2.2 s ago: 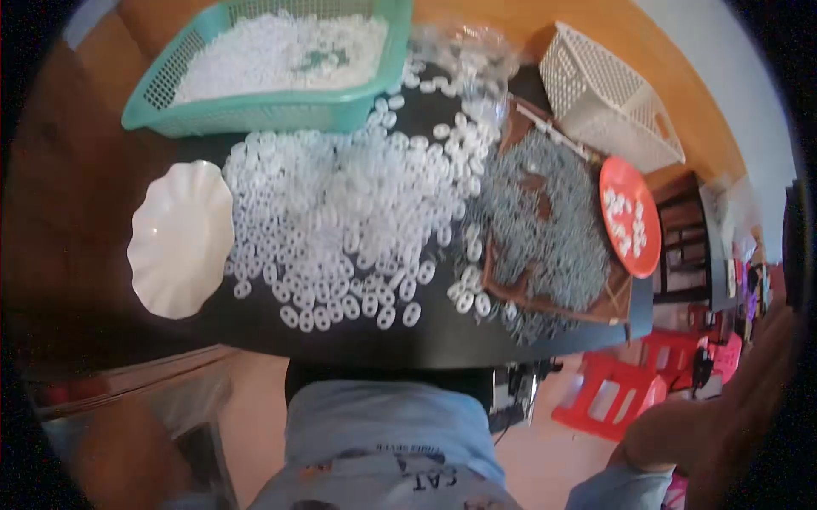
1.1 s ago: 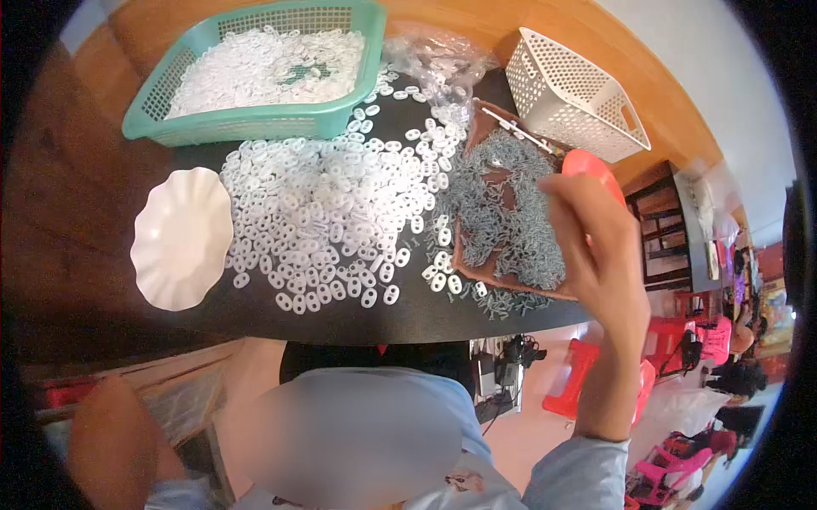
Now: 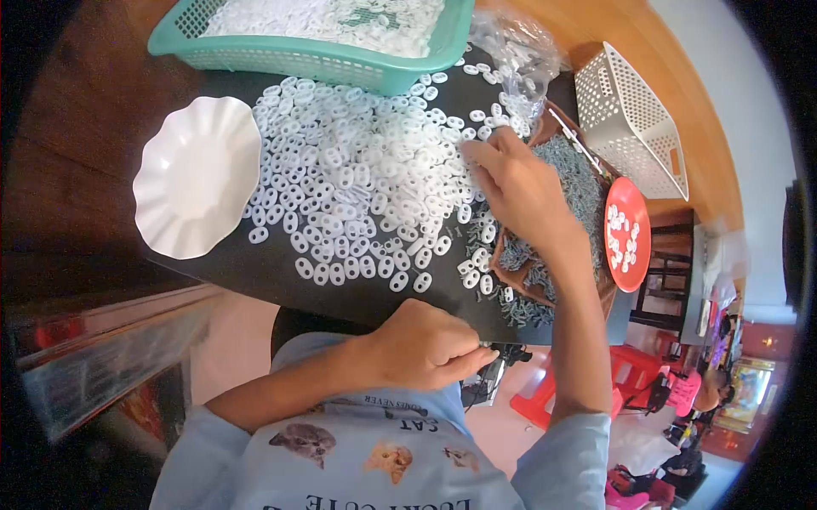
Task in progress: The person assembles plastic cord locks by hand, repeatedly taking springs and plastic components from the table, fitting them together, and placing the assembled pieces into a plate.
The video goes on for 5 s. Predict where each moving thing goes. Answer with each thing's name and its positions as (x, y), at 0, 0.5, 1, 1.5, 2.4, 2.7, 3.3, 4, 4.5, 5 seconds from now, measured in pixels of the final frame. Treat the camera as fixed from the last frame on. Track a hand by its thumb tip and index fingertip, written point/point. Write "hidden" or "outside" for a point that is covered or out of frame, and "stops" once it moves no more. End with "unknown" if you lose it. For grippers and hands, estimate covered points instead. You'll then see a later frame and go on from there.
small white plastic cord lock plunger: hidden hidden (473, 204) (479, 249) (487, 327) (483, 325) (479, 327) stops
left hand: (485, 356)/(444, 354) (479, 353)/(437, 350) (476, 359)/(449, 350) (467, 324)/(461, 309) (481, 319)/(477, 324) (476, 322)/(472, 327) (473, 324)/(466, 328) stops
right hand: (483, 168)/(476, 151) (471, 155)/(468, 145) (479, 198)/(488, 203) (478, 307)/(481, 323) (564, 205)/(567, 197) (575, 196)/(576, 196) (576, 194)/(574, 189) (577, 193)/(574, 188) (576, 184)/(578, 180) (570, 194)/(571, 188)

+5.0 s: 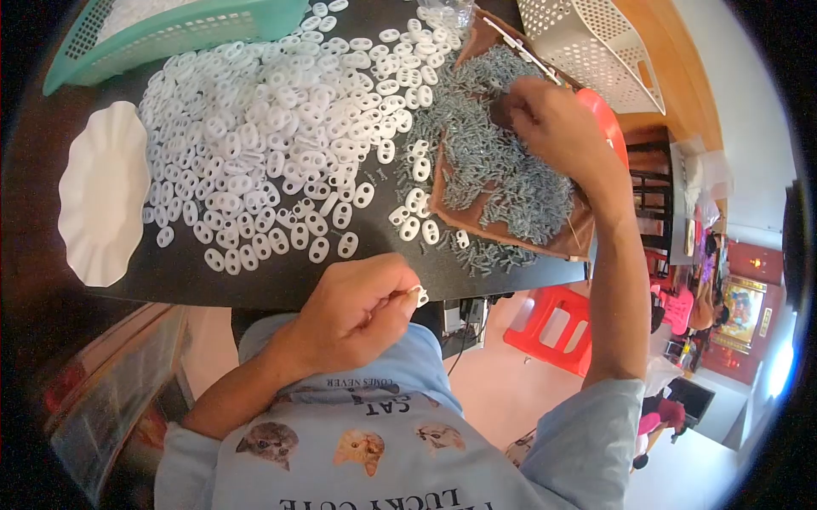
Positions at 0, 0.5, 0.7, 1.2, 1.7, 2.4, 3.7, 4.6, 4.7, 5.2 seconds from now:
small white plastic cord lock plunger: (420, 296) (416, 286) (417, 275) (411, 280) (408, 283) (401, 281) (398, 272) (403, 283) stops
small grey metal spring: hidden (494, 119) (477, 151) (414, 266) (411, 263) (404, 261) (468, 227) hidden hidden hidden
left hand: (408, 295)/(406, 296) (400, 284)/(400, 290) (400, 275)/(402, 286) (395, 280)/(397, 291) (391, 283)/(394, 295) (386, 280)/(389, 290) (381, 269)/(388, 283) unknown
right hand: (522, 107)/(522, 100) (505, 120)/(501, 114) (474, 174)/(485, 173) (418, 267)/(429, 265) (413, 262)/(427, 261) (405, 267)/(421, 273) (476, 219)/(479, 217) (524, 130)/(515, 118) (524, 122)/(515, 108) (523, 145)/(521, 140)

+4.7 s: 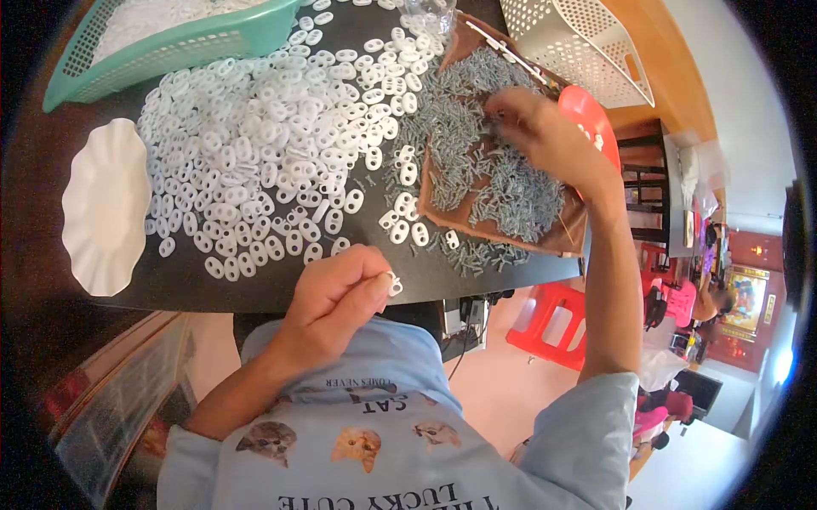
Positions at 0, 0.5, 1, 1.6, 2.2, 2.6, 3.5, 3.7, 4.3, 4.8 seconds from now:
small grey metal spring: hidden hidden hidden (393, 258) (399, 264) (392, 262) (386, 263) (385, 266) stops
left hand: (380, 279)/(382, 293) (381, 284)/(382, 293) (379, 280)/(381, 293) (368, 265)/(389, 263) (373, 276)/(383, 281) (377, 282)/(381, 283) (379, 283)/(379, 284) (381, 278)/(380, 284) (364, 276)/(371, 292) (370, 276)/(372, 290)
right hand: (508, 123)/(499, 109) (507, 145)/(505, 141) (511, 145)/(513, 140) (416, 252)/(399, 244) (408, 266)/(415, 254) (401, 271)/(413, 261) (393, 264)/(406, 262) (394, 263)/(406, 265) (392, 267)/(403, 264) (378, 266)/(393, 267)

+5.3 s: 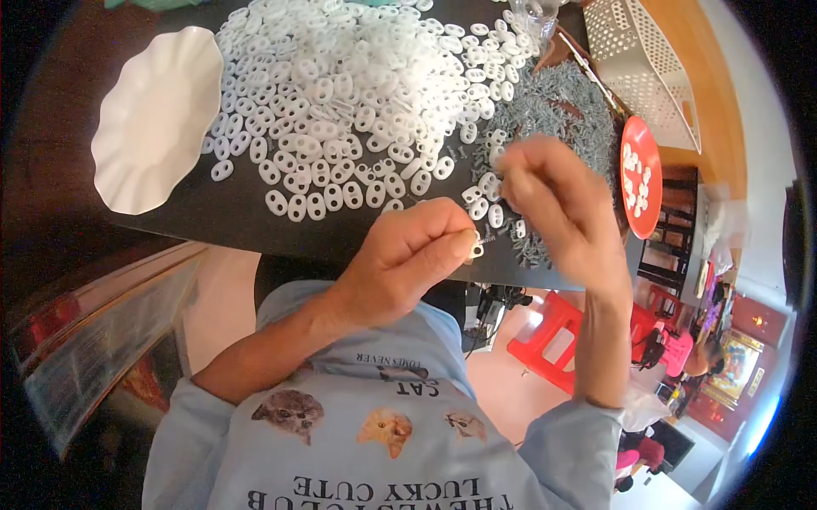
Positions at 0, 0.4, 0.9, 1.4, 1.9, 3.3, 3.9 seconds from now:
white oval two-hole cord lock housing: hidden hidden hidden hidden (478, 71) (507, 232) (499, 241)
right hand: (514, 176)/(506, 174) (442, 59)/(424, 40) (510, 203)/(509, 199) (528, 170)/(527, 154) (486, 66)/(486, 56) (510, 221)/(518, 227) (500, 224)/(511, 232)

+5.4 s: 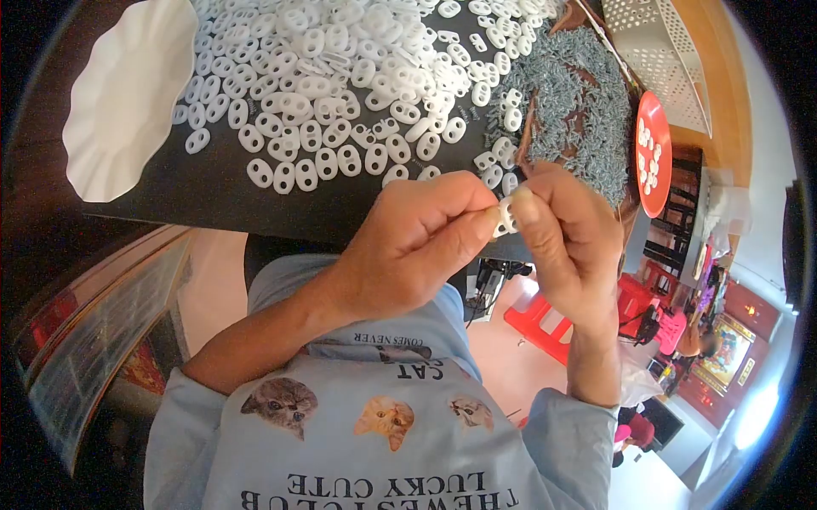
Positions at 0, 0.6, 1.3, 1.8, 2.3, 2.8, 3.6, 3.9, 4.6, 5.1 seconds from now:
small white plastic cord lock plunger: (499, 226) (503, 237) (502, 236) (501, 243) (500, 249) (499, 256) (506, 253) hidden hidden hidden
white oval two-hole cord lock housing: (508, 217) (512, 228) (509, 231) (498, 238) (501, 240) (506, 250) (511, 249) (672, 169) hidden hidden
left hand: (488, 217)/(482, 229) (499, 214)/(494, 229) (494, 214)/(491, 236) (487, 216)/(469, 241) (490, 219)/(473, 241) (497, 223)/(477, 250) (505, 224)/(478, 246) (504, 229)/(484, 249) (507, 238)/(486, 248) (505, 242)/(482, 244)
right hand: (506, 207)/(519, 208) (492, 240)/(516, 206) (482, 248)/(510, 205) (472, 246)/(512, 232) (478, 250)/(508, 229) (522, 241)/(520, 237) (526, 249)/(529, 246) (685, 167)/(669, 176) (494, 21)/outside (469, 4)/outside

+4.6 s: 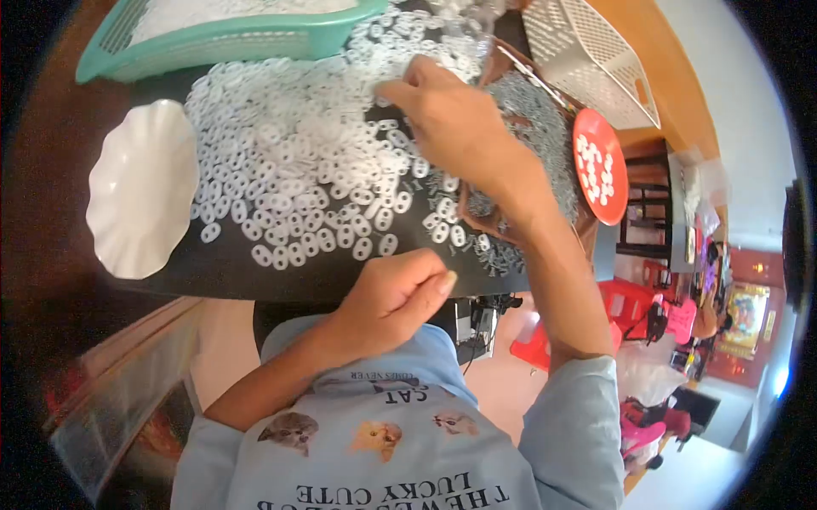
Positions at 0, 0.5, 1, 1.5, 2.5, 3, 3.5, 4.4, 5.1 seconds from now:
small white plastic cord lock plunger: hidden hidden (385, 93) (384, 100) (429, 243) (451, 281) (458, 274) hidden (453, 274)
left hand: (446, 278)/(434, 289) (444, 282)/(429, 287) (441, 284)/(429, 287) (440, 282)/(425, 285) (431, 261)/(434, 263) (451, 287)/(447, 287) (451, 277)/(444, 288) unknown
right hand: (415, 108)/(388, 89) (395, 96)/(385, 82) (393, 91)/(400, 85) (395, 95)/(390, 81) (447, 263)/(446, 240) (462, 283)/(475, 277) (518, 145)/(512, 136) (536, 156)/(532, 146) (531, 164)/(533, 159)

